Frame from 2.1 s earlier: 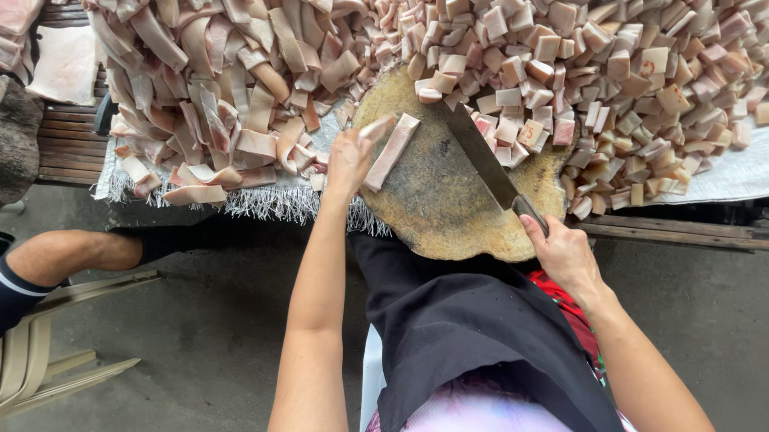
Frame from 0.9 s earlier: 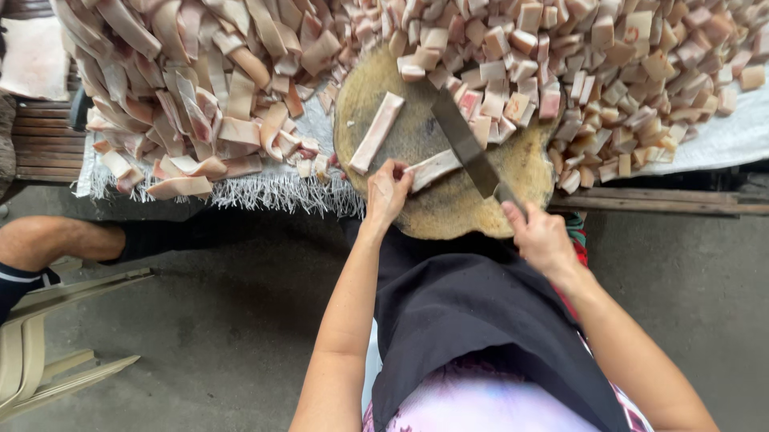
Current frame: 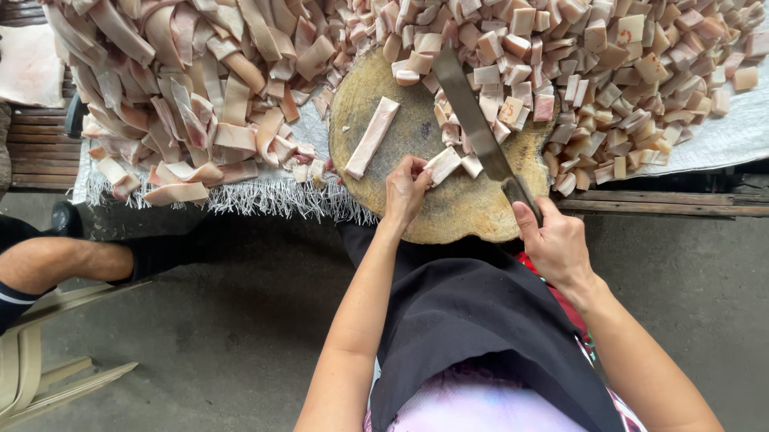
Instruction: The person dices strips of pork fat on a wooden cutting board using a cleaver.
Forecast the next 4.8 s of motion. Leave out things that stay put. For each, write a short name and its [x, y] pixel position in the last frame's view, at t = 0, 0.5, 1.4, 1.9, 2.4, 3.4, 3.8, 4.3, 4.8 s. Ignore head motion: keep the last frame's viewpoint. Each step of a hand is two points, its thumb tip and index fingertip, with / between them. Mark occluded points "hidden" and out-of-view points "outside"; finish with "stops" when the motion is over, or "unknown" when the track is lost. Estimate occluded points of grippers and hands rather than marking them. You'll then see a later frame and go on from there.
cleaver: [478, 130] [464, 154] [484, 140] [461, 119] [456, 139] [440, 112] [439, 116] [419, 148] [428, 153]
straight pale pork fat strip: [373, 137] [373, 137] [399, 130] [412, 161] [403, 170] [430, 161] [430, 162] [420, 169] hidden
left hand: [427, 171]/[423, 166] [428, 169]/[424, 167] [388, 154]/[391, 147] [382, 174]/[377, 170] [380, 180]/[375, 175] [411, 169]/[409, 164] [410, 166]/[412, 160] [423, 174]/[413, 162] [355, 158]/[352, 142]
right hand: [516, 207]/[523, 211] [505, 207]/[512, 229] [514, 194]/[529, 207] [500, 198]/[514, 202] [492, 189]/[510, 201] [479, 198]/[488, 199] [485, 194]/[496, 202] [452, 198]/[473, 207] [473, 222]/[483, 218]

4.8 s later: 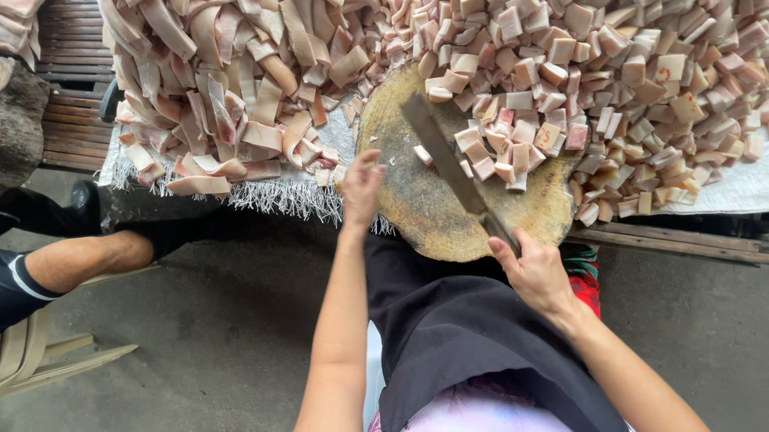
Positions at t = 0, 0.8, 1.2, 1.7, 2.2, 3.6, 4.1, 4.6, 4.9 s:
cleaver: [454, 170] [496, 158] [493, 154] [496, 152] [496, 154] [494, 145] [509, 178] [468, 162] [496, 149]
tan-skinned pork fat strip: [294, 136] [294, 124] [295, 102] [426, 171] stops
tapered red-streaked pork fat strip: hidden hidden [270, 78] [413, 165] stops
short ragged pork fat strip: hidden hidden [336, 155] [336, 155] [342, 143] [489, 188] [463, 174] [458, 178] [458, 184]
left hand: [379, 169]/[377, 153] [294, 142]/[289, 129] [303, 123]/[298, 94] [324, 148]/[326, 133] [330, 127]/[344, 139] [487, 199]/[480, 183] [457, 173]/[440, 163] [440, 193]/[427, 180] [440, 192]/[434, 187]
right hand: [493, 242]/[503, 240] [525, 218]/[541, 226] [523, 213]/[537, 228] [521, 212]/[538, 227] [522, 214]/[538, 222] [521, 207]/[534, 222] [537, 241]/[545, 247] [493, 218]/[513, 224] [526, 214]/[545, 231]

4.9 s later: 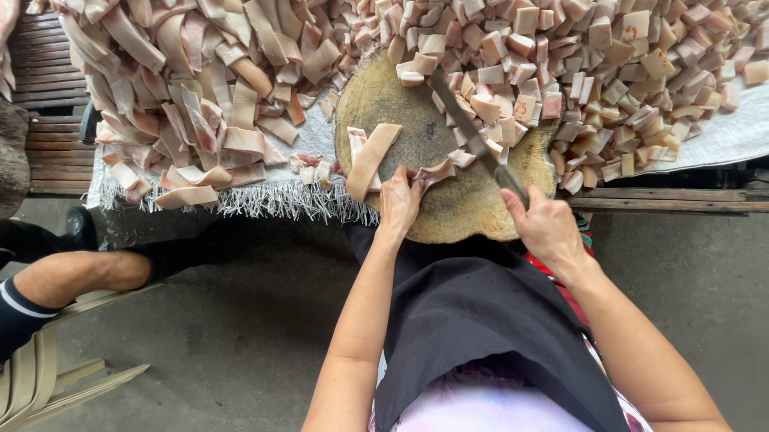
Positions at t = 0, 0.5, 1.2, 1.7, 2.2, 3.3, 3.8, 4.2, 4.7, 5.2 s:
cleaver: [469, 132] [454, 153] [470, 112] [443, 115] [461, 160] [480, 111] [479, 162] [477, 155] [465, 118] [449, 147]
tan-skinned pork fat strip: [373, 160] [373, 160] [373, 160] [373, 160] [373, 160] [371, 151] [369, 146] [432, 169] [409, 173] [390, 183]
left hand: [421, 181]/[414, 177] [418, 183]/[414, 183] [429, 180]/[429, 182] [428, 170]/[420, 173] [419, 164]/[417, 160] [392, 165]/[384, 153] [364, 158]/[352, 148] [404, 163]/[405, 166] [387, 187]/[385, 185] [381, 193]/[379, 191]
right hand: [505, 193]/[526, 208] [478, 211]/[501, 217] [507, 211]/[516, 215] [485, 214]/[495, 212] [497, 218]/[511, 232] [514, 199]/[524, 207] [518, 216]/[534, 219] [511, 211]/[528, 209] [506, 198]/[513, 199] [487, 194]/[501, 208]

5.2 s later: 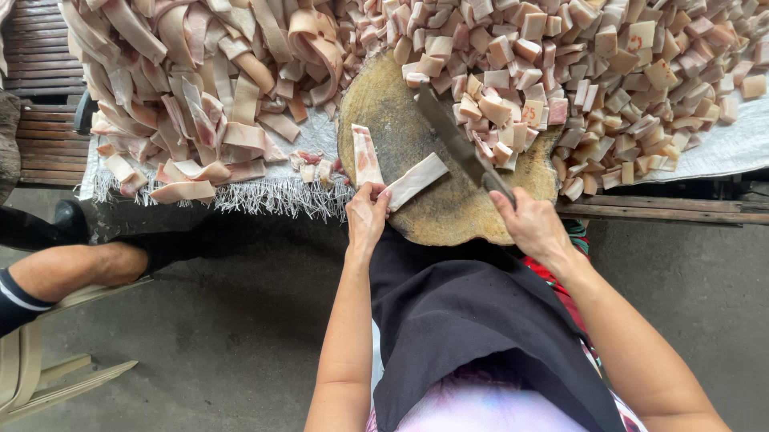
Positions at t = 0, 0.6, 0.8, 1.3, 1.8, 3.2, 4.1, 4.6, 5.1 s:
cleaver: [459, 146] [442, 153] [467, 132] [441, 150] [436, 107] [522, 109] [573, 117] [482, 158] [498, 137]
tan-skinned pork fat strip: [416, 181] [424, 172] [420, 173] [427, 169] [428, 159] hidden hidden hidden hidden
left hand: [387, 191]/[385, 189] [397, 180]/[395, 178] [397, 177]/[395, 174] [407, 170]/[405, 168] [410, 165]/[408, 162] [443, 156]/[429, 135] [488, 35]/outside [376, 90]/[372, 74] [383, 165]/[366, 155]
right hand: [496, 195]/[508, 209] [474, 208]/[495, 211] [503, 190]/[517, 206] [471, 205]/[491, 208] [481, 204]/[489, 199] [545, 191]/[549, 197] [571, 191]/[570, 202] [519, 219]/[529, 216] [525, 198]/[538, 201]

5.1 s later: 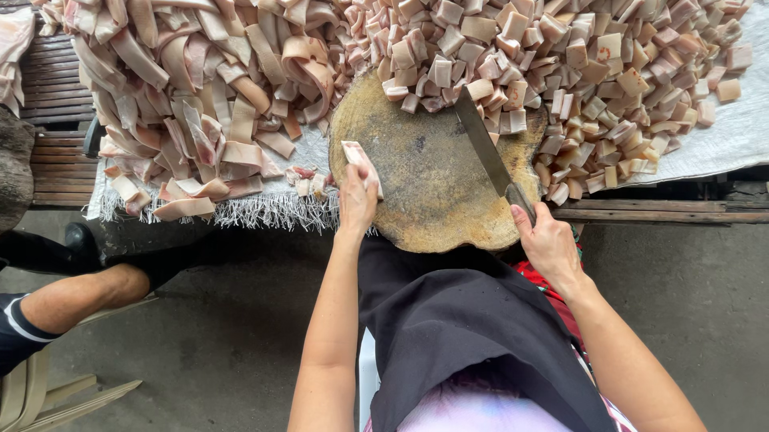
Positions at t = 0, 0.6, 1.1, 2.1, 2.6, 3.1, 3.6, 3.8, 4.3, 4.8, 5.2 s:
cleaver: [487, 150] [467, 146] [437, 156] [439, 102] [427, 156] [410, 182] [471, 149] [474, 149] [474, 140] [473, 130] [470, 133]
tapered red-streaked pork fat strip: [362, 168] [418, 168] [412, 174] [419, 176] [413, 178] hidden hidden hidden hidden hidden hidden
long wide pork fat strip: [242, 154] [242, 154] [242, 154] [242, 154] [242, 154] [242, 154] [245, 150] [245, 146] [290, 97] [418, 169] [431, 173]
left hand: [378, 179]/[362, 170] [397, 174]/[395, 171] [394, 178]/[390, 174] [401, 172]/[398, 163] [416, 181]/[404, 167] [338, 175]/[328, 163] [271, 154]/[227, 147] [263, 147]/[232, 143] [313, 136]/[304, 112] [370, 158]/[373, 144] [405, 186]/[383, 172]
right hand: [514, 208]/[528, 210] [501, 215]/[515, 217] [476, 204]/[490, 218] [486, 203]/[492, 197] [471, 195]/[476, 216] [459, 232]/[471, 229] [503, 204]/[519, 202] [504, 205]/[521, 202] [503, 195]/[518, 202] [500, 189]/[516, 191] [495, 202]/[512, 194]

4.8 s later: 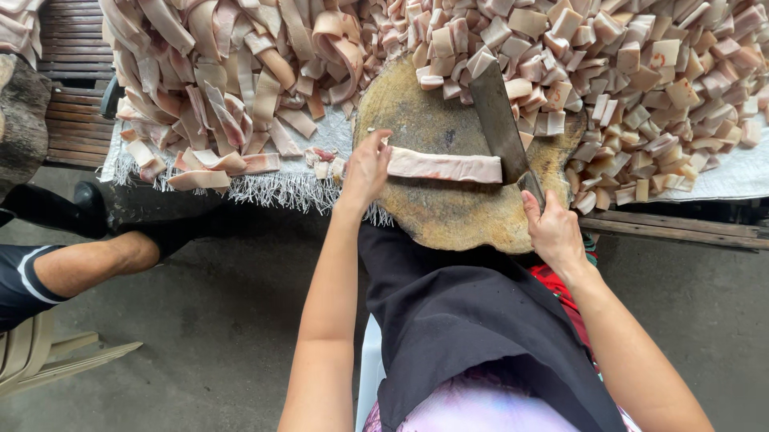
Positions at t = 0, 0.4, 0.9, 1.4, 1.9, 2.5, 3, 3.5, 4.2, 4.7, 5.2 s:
cleaver: [502, 132] [499, 134] [467, 123] [462, 147] [460, 108] [517, 93] [478, 138] [452, 153] [440, 148] [506, 131] [462, 155]
long wide pork fat strip: [442, 167] [454, 172] [418, 174] [412, 183] [416, 180] [422, 170] [422, 177] [413, 182] [419, 175] [441, 166] [435, 175]
left hand: [393, 152]/[396, 137] [425, 183]/[403, 167] [388, 185]/[384, 185] [390, 189]/[385, 185] [391, 191]/[387, 186] [403, 178]/[396, 174] [403, 182]/[399, 178] [395, 187]/[391, 182] [405, 180]/[401, 176] [428, 170]/[422, 163] [408, 176]/[403, 173]
right hand: [524, 195]/[540, 198] [518, 208]/[535, 201] [503, 209]/[517, 193] [496, 205]/[505, 210] [489, 198]/[502, 201] [527, 189]/[541, 186] [508, 207]/[522, 209] [485, 215]/[503, 211] [475, 213]/[493, 210] [530, 208]/[546, 210] [485, 211]/[506, 208]

